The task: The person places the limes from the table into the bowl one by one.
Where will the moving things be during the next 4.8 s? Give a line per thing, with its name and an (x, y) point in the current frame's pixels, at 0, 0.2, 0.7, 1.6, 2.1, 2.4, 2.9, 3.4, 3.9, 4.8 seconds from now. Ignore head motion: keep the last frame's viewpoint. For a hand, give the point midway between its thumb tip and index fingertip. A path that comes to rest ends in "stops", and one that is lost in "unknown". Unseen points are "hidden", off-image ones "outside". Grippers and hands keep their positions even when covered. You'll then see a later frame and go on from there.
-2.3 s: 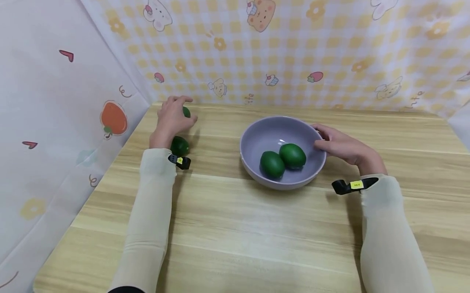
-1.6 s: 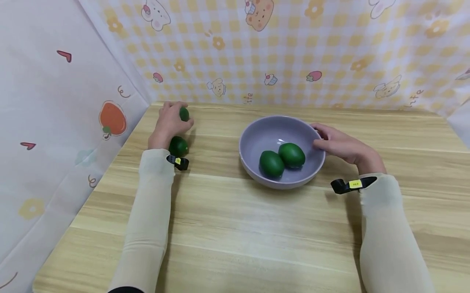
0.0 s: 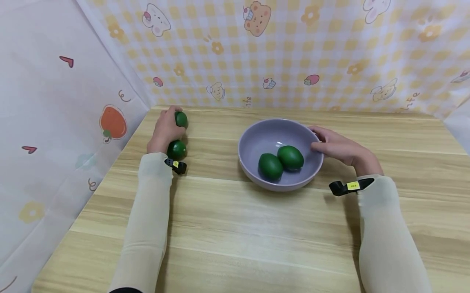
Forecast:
green lime: (180, 120) (179, 120) (179, 120) (181, 115) (189, 110) (194, 110) (200, 110) (208, 110) (212, 110) (215, 108)
left hand: (179, 118) (178, 118) (178, 117) (181, 112) (187, 107) (191, 107) (196, 106) (203, 106) (208, 106) (212, 104)

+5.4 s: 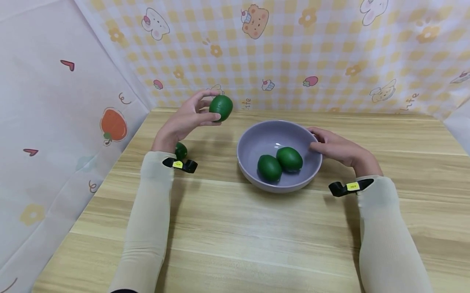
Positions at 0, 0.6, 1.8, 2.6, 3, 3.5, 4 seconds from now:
green lime: (220, 107) (223, 107) (239, 115) (244, 119) (248, 120) (252, 123) (257, 126)
left hand: (217, 104) (220, 103) (238, 113) (243, 116) (246, 118) (250, 121) (256, 124)

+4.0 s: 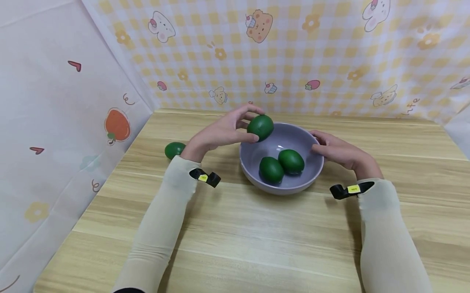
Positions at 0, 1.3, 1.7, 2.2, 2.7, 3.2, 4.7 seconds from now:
green lime: (260, 128) (265, 130) (268, 136) (267, 150) stops
green lime: (175, 150) (175, 150) (175, 150) (175, 150) (175, 150) (175, 150) (199, 139)
left hand: (259, 126) (267, 132) (268, 134) (265, 132) (238, 129) (200, 144) (200, 139)

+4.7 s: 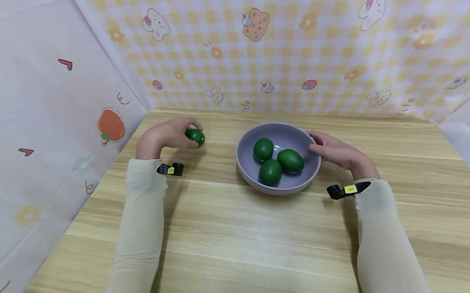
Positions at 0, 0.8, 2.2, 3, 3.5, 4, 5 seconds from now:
green lime: (195, 138) (205, 127) (213, 122) (221, 121) (227, 124) stops
left hand: (196, 139) (206, 128) (220, 121) (228, 121) (235, 124) (237, 123) (240, 124)

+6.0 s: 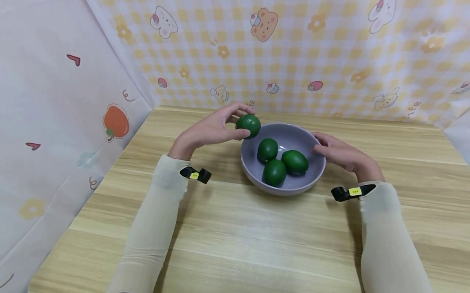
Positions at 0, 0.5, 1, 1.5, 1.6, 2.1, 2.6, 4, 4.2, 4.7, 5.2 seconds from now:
green lime: (248, 126) (251, 126) (251, 126) (251, 126) (249, 126) (250, 126) (251, 127) (253, 134) (264, 166) stops
left hand: (249, 124) (251, 124) (251, 124) (252, 125) (251, 125) (252, 126) (255, 129) (259, 135) (258, 130) stops

